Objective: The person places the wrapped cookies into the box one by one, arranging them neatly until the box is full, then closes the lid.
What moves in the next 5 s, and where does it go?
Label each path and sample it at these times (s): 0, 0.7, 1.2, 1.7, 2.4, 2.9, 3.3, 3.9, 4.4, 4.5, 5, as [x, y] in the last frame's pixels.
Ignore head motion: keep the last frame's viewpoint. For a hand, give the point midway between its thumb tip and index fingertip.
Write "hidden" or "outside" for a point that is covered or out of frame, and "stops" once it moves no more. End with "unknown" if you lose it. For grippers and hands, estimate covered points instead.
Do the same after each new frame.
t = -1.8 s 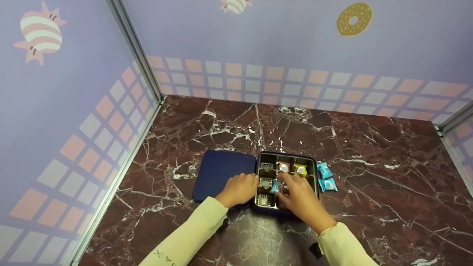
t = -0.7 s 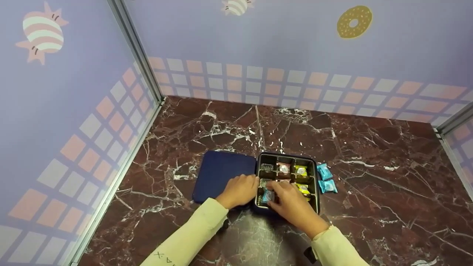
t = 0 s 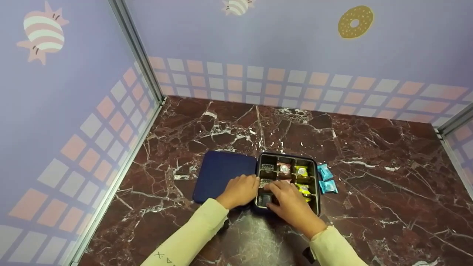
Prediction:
right hand: [263, 193] [273, 187] [280, 184] [286, 183] [301, 182] [311, 181] [318, 180] [319, 182] [319, 184] [319, 184] [321, 188]

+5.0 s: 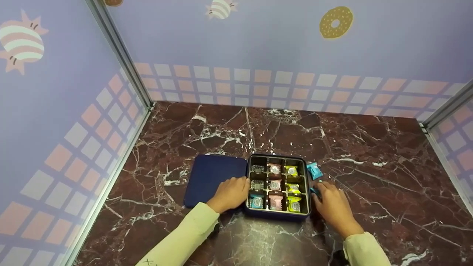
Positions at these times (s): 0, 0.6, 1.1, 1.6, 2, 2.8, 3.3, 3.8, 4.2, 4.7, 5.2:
blue wrapped cookie: [314, 191] [318, 191] [319, 190] [318, 190] [318, 190] [319, 189] [320, 186] [319, 184] [316, 182] [311, 182] [306, 181]
right hand: [311, 186] [313, 188] [317, 187] [318, 187] [319, 188] [318, 185] [319, 183] [319, 181] [316, 180] [311, 179] [306, 178]

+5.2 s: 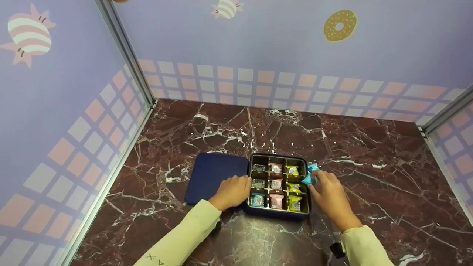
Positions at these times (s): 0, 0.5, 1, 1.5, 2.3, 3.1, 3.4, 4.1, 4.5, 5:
blue wrapped cookie: [309, 179] [302, 178] [296, 177] [289, 177] [279, 178] [271, 178] [268, 178] [262, 179] [260, 181] [259, 182]
right hand: [307, 177] [301, 176] [293, 175] [287, 175] [277, 175] [269, 177] [265, 177] [260, 177] stops

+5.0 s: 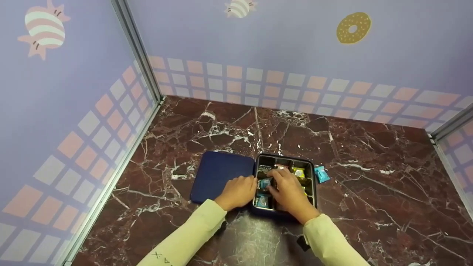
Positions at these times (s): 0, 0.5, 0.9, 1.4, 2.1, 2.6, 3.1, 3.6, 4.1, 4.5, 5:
right hand: [265, 178] [270, 176] [276, 176] [286, 173] [298, 168] [304, 167] [312, 167] [314, 171] [317, 175] [318, 177] [318, 179]

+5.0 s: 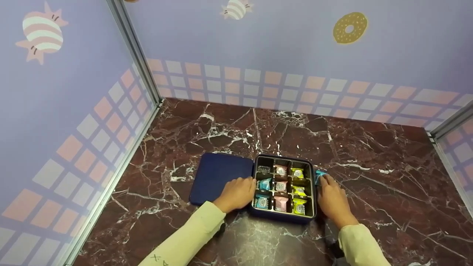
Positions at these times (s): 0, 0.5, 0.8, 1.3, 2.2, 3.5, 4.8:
blue wrapped cookie: [320, 176] [319, 182] [320, 183] [320, 183] [320, 185] [322, 182] [314, 173]
right hand: [317, 179] [317, 178] [318, 178] [317, 181] [317, 182] [320, 178] [311, 169]

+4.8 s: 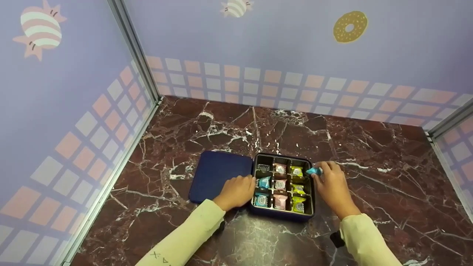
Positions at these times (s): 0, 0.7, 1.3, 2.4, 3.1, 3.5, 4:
blue wrapped cookie: [314, 171] [302, 170] [290, 168] [277, 166] [270, 165] [268, 164] [264, 167]
right hand: [311, 168] [299, 166] [286, 163] [275, 161] [267, 159] stops

